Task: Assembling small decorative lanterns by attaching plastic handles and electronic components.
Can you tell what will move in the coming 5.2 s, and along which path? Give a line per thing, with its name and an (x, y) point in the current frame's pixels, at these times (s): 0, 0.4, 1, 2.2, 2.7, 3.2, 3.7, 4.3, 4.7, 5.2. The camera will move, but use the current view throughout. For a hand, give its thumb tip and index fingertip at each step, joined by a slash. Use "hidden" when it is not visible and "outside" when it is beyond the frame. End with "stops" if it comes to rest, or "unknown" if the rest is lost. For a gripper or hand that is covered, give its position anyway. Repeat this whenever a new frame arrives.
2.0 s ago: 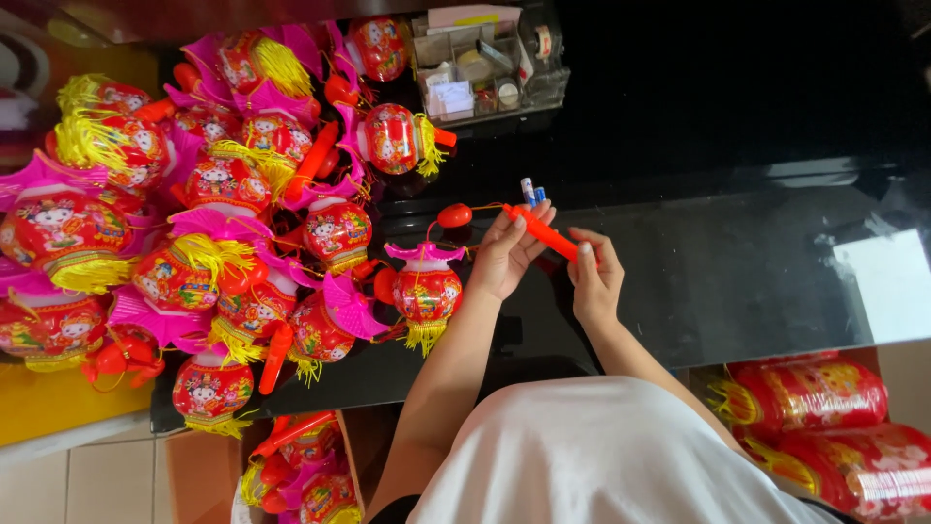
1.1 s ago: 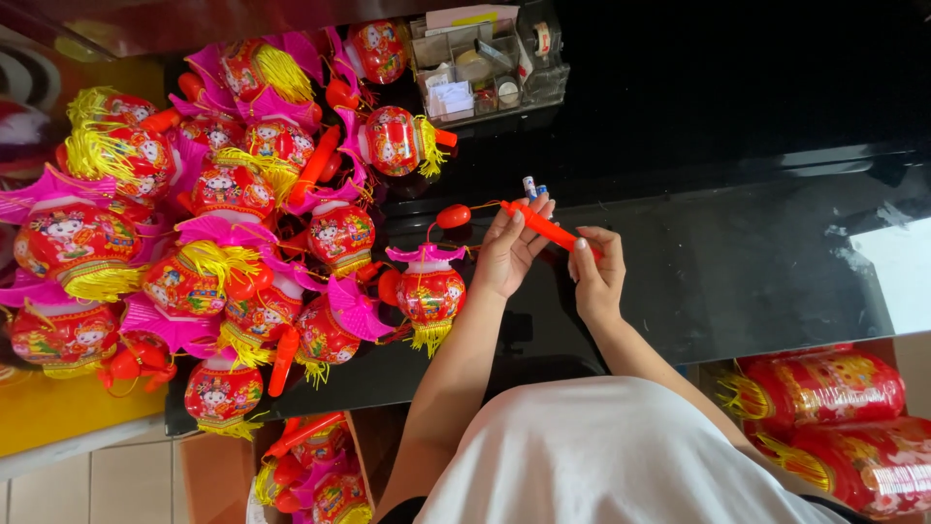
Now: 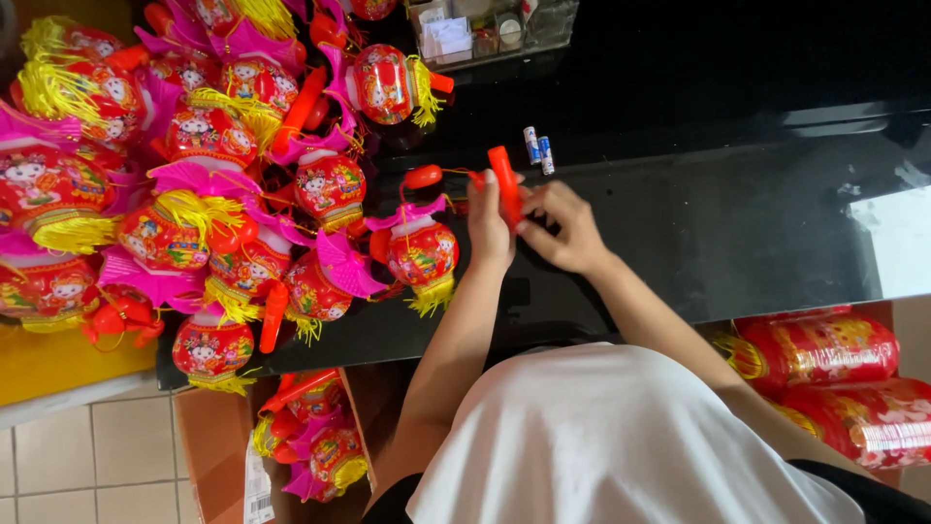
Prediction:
red plastic tube handle: (506, 186) (505, 189) (512, 191) (514, 195) (511, 192) (513, 195) (523, 196) (537, 185) (535, 201) (537, 197)
blue and white battery: (532, 144) (527, 142) (530, 121) (527, 139) hidden hidden hidden hidden hidden hidden
blue and white battery: (545, 156) (545, 156) (545, 156) (545, 156) (547, 148) (524, 150) (536, 156) (548, 154) hidden hidden
left hand: (487, 173)/(496, 173) (489, 167)/(491, 174) (499, 171)/(501, 175) (502, 175)/(506, 177) (498, 171)/(505, 174) (501, 172)/(507, 175) (513, 175)/(517, 178) (522, 174)/(528, 173) (497, 167)/(496, 146) (517, 167)/(508, 159)
right hand: (516, 225)/(523, 212) (520, 156)/(529, 130) (537, 116)/(530, 114) (522, 146)/(513, 113) (542, 160)/(540, 137) (534, 153)/(524, 137) (530, 149)/(525, 136) (525, 198)/(533, 162) (525, 208)/(530, 183) (525, 203)/(534, 185)

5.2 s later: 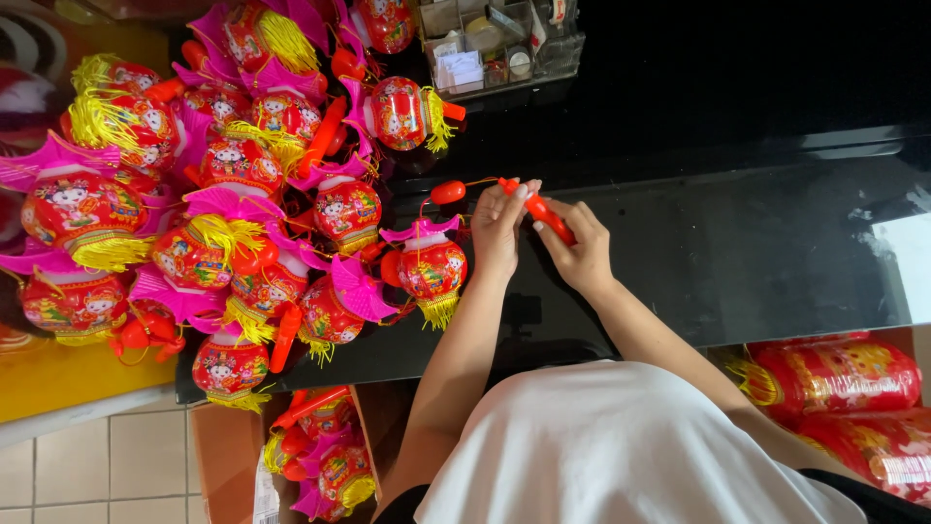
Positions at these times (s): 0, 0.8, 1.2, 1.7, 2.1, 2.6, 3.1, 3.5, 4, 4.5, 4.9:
red plastic tube handle: (547, 217) (553, 227) (556, 235) (546, 226) (550, 224) (550, 227) (561, 234) (555, 236) stops
left hand: (527, 188)/(519, 180) (537, 199)/(543, 184) (537, 202)/(544, 187) (534, 204)/(529, 182) (539, 208)/(534, 181) (541, 208)/(535, 189) (544, 206)/(544, 180) (535, 202)/(540, 177) (538, 207)/(539, 182) stops
right hand: (535, 223)/(544, 205) (557, 219)/(545, 216) (553, 226)/(535, 225) (545, 220)/(536, 226) (545, 230)/(548, 219) (540, 237)/(547, 220) (564, 212)/(550, 226) (561, 214)/(538, 212) (564, 218)/(557, 204) (566, 216)/(540, 229) (555, 217)/(541, 232)

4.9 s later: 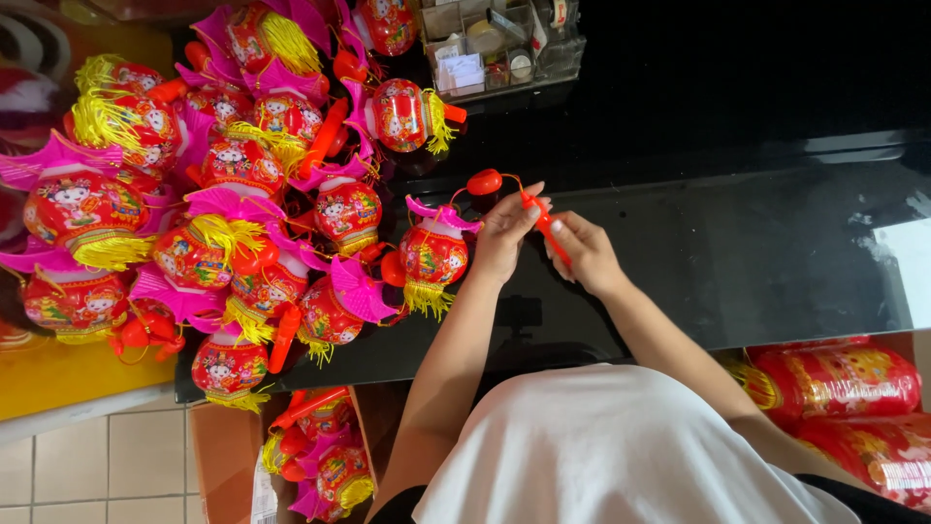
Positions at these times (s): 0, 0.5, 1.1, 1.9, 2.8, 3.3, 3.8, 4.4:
red lantern with pink top and yellow tassel: (433, 253) (433, 253) (433, 253) (510, 246) (510, 237) (501, 238) (508, 244) (509, 243)
red plastic tube handle: (551, 236) (560, 241) (567, 242) (581, 220) (576, 224) (583, 228) stops
left hand: (538, 211)/(538, 184) (542, 212)/(538, 186) (535, 263)/(527, 230) (491, 236)/(489, 225) (491, 244)/(498, 210) (502, 245)/(487, 208) (511, 245)/(500, 211) (509, 244)/(500, 210)
right hand: (555, 218)/(541, 234) (564, 212)/(549, 239) (574, 226)/(551, 229) (587, 204)/(576, 203) (577, 206)/(575, 211) (589, 208)/(569, 213) (596, 204)/(576, 205) (593, 205)/(575, 203)

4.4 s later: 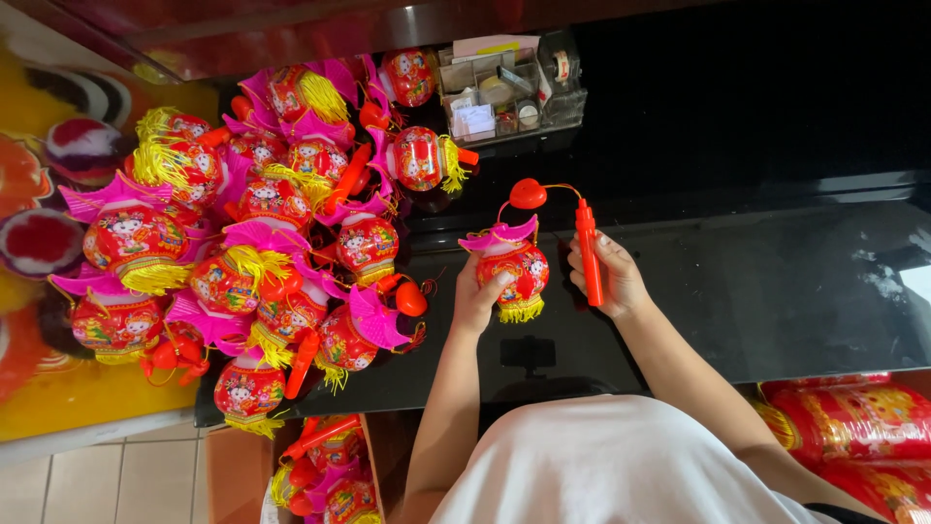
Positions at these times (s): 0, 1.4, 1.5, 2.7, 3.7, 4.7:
red lantern with pink top and yellow tassel: (514, 271) (533, 312) (536, 315) (532, 299) (510, 287) (512, 283)
red plastic tube handle: (589, 256) (583, 293) (584, 295) (587, 298) (599, 292) (597, 277)
left hand: (515, 274)/(507, 243) (543, 351)/(515, 312) (536, 366)/(514, 307) (527, 322)/(517, 275) (478, 271)/(519, 264) (480, 283)/(504, 268)
right hand: (595, 239)/(579, 238) (577, 324)/(573, 311) (581, 319)/(581, 302) (598, 284)/(569, 276) (610, 275)/(579, 277) (609, 263)/(577, 271)

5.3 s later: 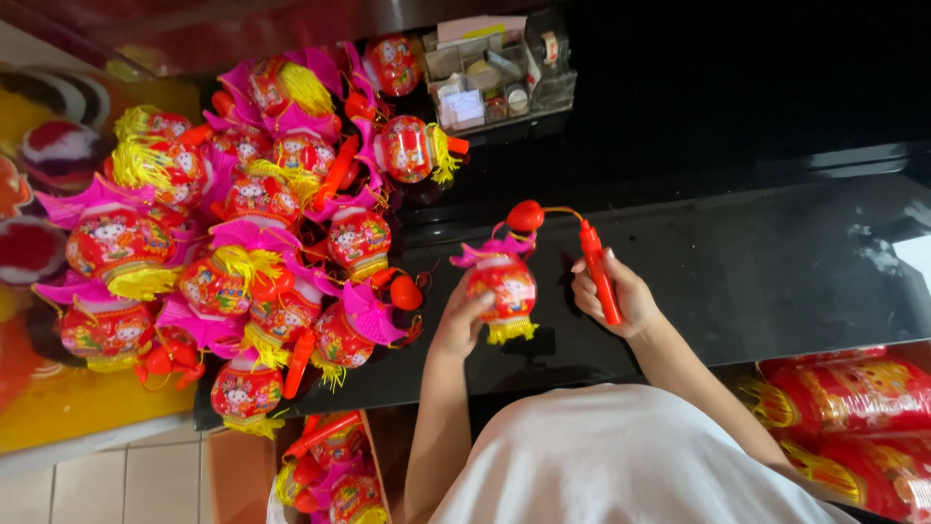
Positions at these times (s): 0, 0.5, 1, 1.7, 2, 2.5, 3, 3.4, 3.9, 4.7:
red lantern with pink top and yellow tassel: (502, 288) (468, 270) (451, 268) stops
red plastic tube handle: (599, 274) (575, 248) (576, 252) (579, 251) (578, 257) (588, 249) (585, 245) (588, 247) stops
left hand: (495, 295)/(498, 262) (513, 276)/(476, 253) (575, 240)/(572, 218) (546, 235)/(548, 215) (546, 239)/(548, 223) (556, 242)/(555, 226) (553, 234)/(551, 222) stops
right hand: (608, 251)/(574, 264) (574, 257)/(569, 233) (584, 261)/(572, 236) (596, 260)/(592, 270) (588, 272)/(600, 268) (616, 248)/(613, 264) (613, 245)/(607, 274) (611, 244)/(606, 249) (605, 253)/(603, 249) (597, 262)/(597, 274)

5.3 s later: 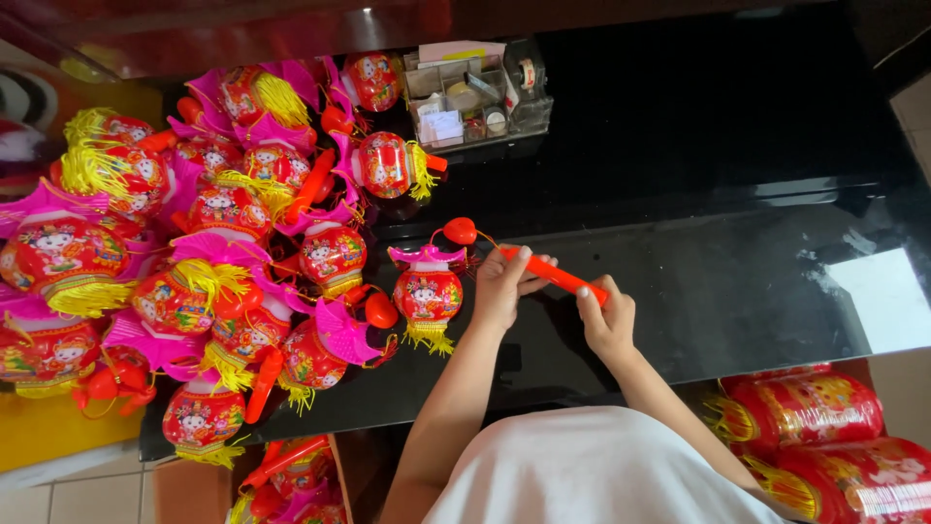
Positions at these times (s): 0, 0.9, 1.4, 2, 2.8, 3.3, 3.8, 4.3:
red plastic tube handle: (560, 278) (528, 309) (564, 219) (560, 281) (530, 216) (542, 234) (533, 251) (535, 248)
blue and white battery: hidden (502, 255) (522, 263) (519, 262) (497, 238) (517, 219) stops
left hand: (528, 245)/(529, 251) (485, 226)/(513, 228) (502, 227)/(532, 236) (496, 229)/(527, 234) (475, 216)/(493, 211) (459, 216)/(481, 216) (491, 216)/(498, 204) (501, 218)/(499, 204)
right hand: (584, 288)/(583, 300) (530, 322)/(534, 305) (579, 195)/(581, 186) (565, 285)/(570, 274) (526, 210)/(528, 202) (524, 228)/(534, 208) (528, 262)/(533, 253) (534, 260)/(543, 249)

